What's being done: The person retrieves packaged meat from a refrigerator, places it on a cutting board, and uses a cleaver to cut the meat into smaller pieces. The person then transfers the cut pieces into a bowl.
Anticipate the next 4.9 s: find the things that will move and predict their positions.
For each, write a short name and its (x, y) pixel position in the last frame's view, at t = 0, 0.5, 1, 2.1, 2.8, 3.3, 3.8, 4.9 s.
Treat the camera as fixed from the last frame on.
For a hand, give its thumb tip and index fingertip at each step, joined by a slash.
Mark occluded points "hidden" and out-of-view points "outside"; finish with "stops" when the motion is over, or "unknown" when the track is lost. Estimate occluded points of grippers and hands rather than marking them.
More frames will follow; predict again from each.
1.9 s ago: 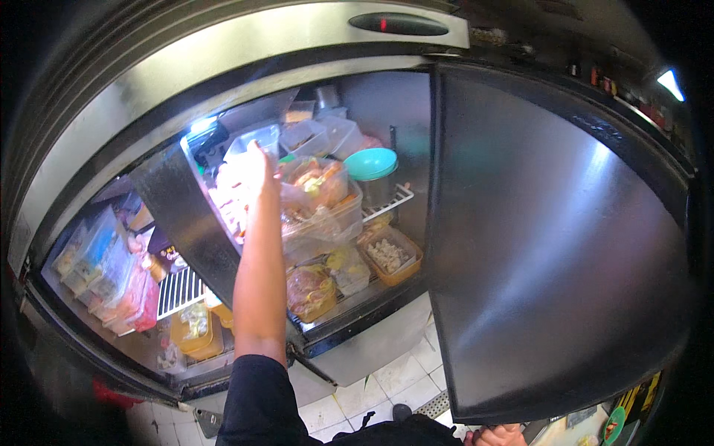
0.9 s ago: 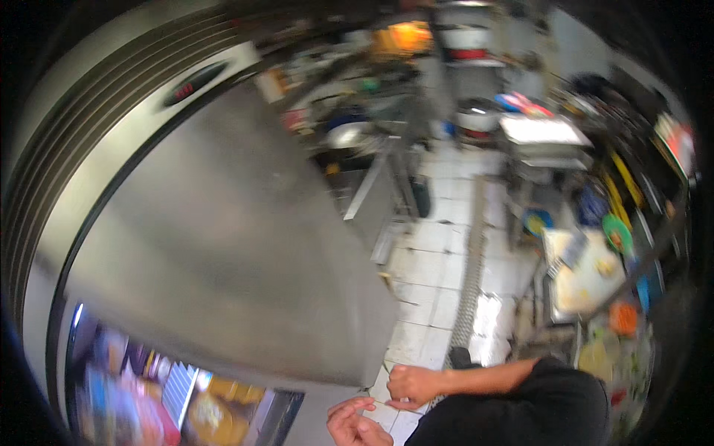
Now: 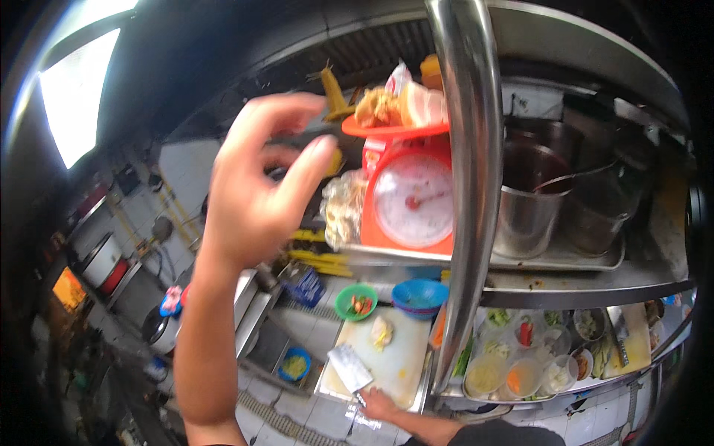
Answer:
steel cleaver: (350, 369) (354, 371) (353, 371) (357, 369) (341, 352) (349, 353) stops
piece of pork belly: (424, 106) (435, 110) hidden (374, 383) (377, 399) stops
left hand: (328, 146)/(318, 109) (441, 121)/(440, 78) (276, 124)/(290, 91) (364, 384)/(374, 372) (363, 394)/(375, 394) stops
right hand: (361, 408)/(362, 391) (383, 402)/(385, 392) (376, 409)/(386, 399) (389, 421)/(396, 424) (372, 414)/(376, 413) (366, 410)/(372, 417) (371, 410)/(376, 418) (366, 406)/(372, 414)

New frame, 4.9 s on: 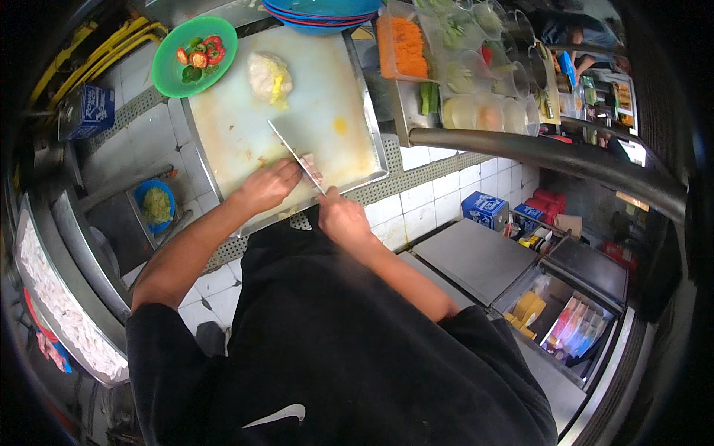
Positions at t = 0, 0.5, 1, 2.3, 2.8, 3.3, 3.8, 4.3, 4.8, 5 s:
steel cleaver: (297, 157) (337, 144) (357, 162) (326, 127) (324, 129) (326, 123) (330, 118) (336, 133) (345, 137) (342, 139)
left hand: (285, 184)/(300, 169) (288, 175)/(299, 157) (295, 160)/(316, 154) (305, 146)/(314, 139) (305, 147)/(316, 139) (307, 142)/(316, 138) (298, 157)/(305, 150) (305, 166)/(315, 155) (318, 173)/(322, 160) (315, 167)/(323, 159)
right hand: (318, 196)/(330, 199) (350, 190)/(356, 192) (364, 200)/(370, 207) (343, 173)/(347, 179) (334, 178)/(341, 184) (335, 168)/(344, 173) (346, 164)/(354, 172) (349, 179)/(358, 185) (356, 184)/(364, 192) (355, 184)/(363, 194)

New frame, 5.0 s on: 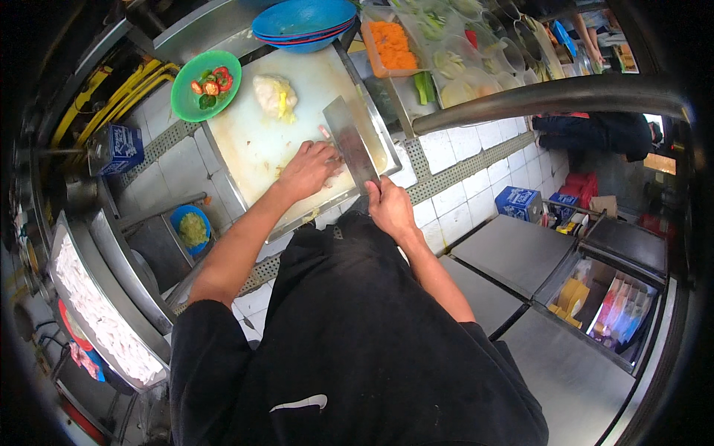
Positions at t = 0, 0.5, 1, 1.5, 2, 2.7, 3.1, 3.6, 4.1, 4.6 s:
steel cleaver: (351, 143) (335, 145) (317, 150) (318, 155) (312, 145) (321, 149) (294, 153) (300, 158) (298, 146) (371, 122)
piece of pork belly: (334, 169) (323, 165) (326, 167) (327, 171) (324, 165) (315, 174) (316, 164) (320, 164) (318, 167) (319, 159)
left hand: (332, 173)/(339, 165) (312, 166)/(315, 154) (309, 169)/(315, 160) (309, 173)/(315, 163) (307, 166)/(314, 158) (304, 176)/(307, 165) (301, 173)/(303, 167) (298, 177)/(306, 168) (299, 173)/(299, 169) (306, 180)/(313, 133)
right hand: (370, 183)/(380, 192) (361, 182)/(372, 187) (353, 183)/(363, 186) (349, 187)/(362, 189) (341, 177)/(352, 176) (350, 181)/(361, 186) (331, 184)/(343, 185) (334, 187)/(344, 186) (330, 174)/(341, 173) (383, 151)/(389, 162)

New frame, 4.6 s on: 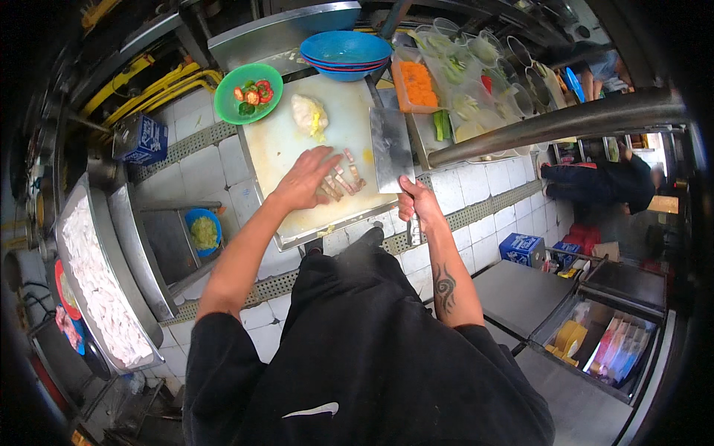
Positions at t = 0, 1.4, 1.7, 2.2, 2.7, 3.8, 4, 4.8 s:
steel cleaver: (392, 152) (356, 168) (353, 162) (345, 150) (355, 158) (347, 151) (357, 144) (346, 158)
left hand: (326, 197)/(339, 155) (338, 205)/(328, 159) (344, 200)/(341, 170) (340, 192)/(339, 176) (339, 188)/(337, 179) (335, 200)/(337, 167) (338, 191)/(343, 174) (337, 187)/(339, 183)
right hand: (399, 179)/(404, 190) (368, 202)/(376, 210) (369, 197)/(377, 203) (366, 192)/(371, 190) (373, 193)/(381, 196) (361, 187)/(369, 193) (369, 182)/(377, 188) (359, 195)/(366, 198)

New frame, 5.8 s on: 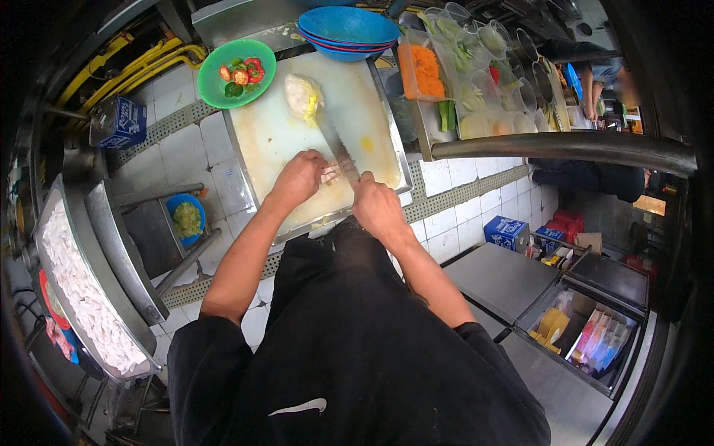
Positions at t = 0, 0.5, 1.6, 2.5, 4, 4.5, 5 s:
steel cleaver: (338, 147) (334, 147) (319, 147) (319, 156) (303, 148) (358, 132) (347, 155)
left hand: (322, 170)/(325, 167) (319, 174)/(324, 171) (316, 188)/(315, 175) (314, 184)/(313, 178) (306, 185)/(306, 178) (314, 188)/(311, 169) (317, 80)/(316, 67)
right hand: (358, 185)/(366, 189) (347, 186)/(357, 191) (346, 191)/(350, 189) (337, 200)/(346, 201) (323, 189)/(333, 191) (379, 172)/(387, 175) (369, 197)/(371, 195)

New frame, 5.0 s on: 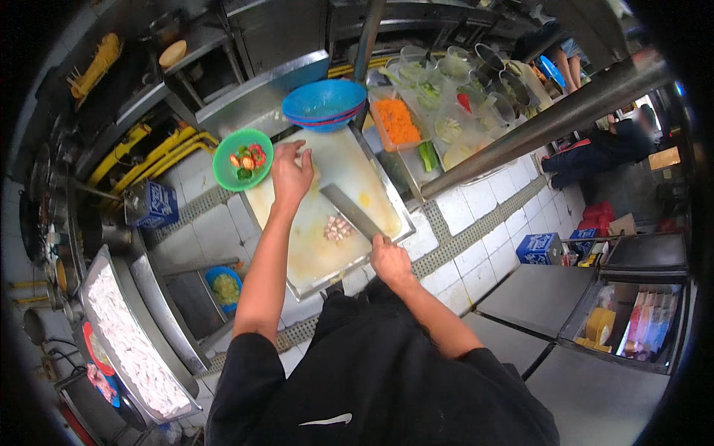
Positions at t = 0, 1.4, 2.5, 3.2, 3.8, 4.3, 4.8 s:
steel cleaver: (351, 213) (383, 217) (368, 224) (352, 194) (360, 209) (359, 224) (374, 230)
piece of pork belly: (338, 229) (338, 229) (350, 210) (285, 220) (285, 220) (285, 220) (294, 118)
blue plastic bowl: (324, 99) (278, 216) (278, 216) (278, 216) (278, 216) (278, 216) (281, 114)
left hand: (307, 155)/(304, 144) (279, 266)/(285, 254) (367, 213)/(356, 195) (269, 200)/(265, 190) unknown
right hand: (379, 247)/(381, 244) (402, 247)/(407, 257) (377, 254)/(377, 256) (373, 224)/(378, 232) (374, 230)/(377, 236) (378, 242)/(380, 244) (389, 248)/(392, 254)

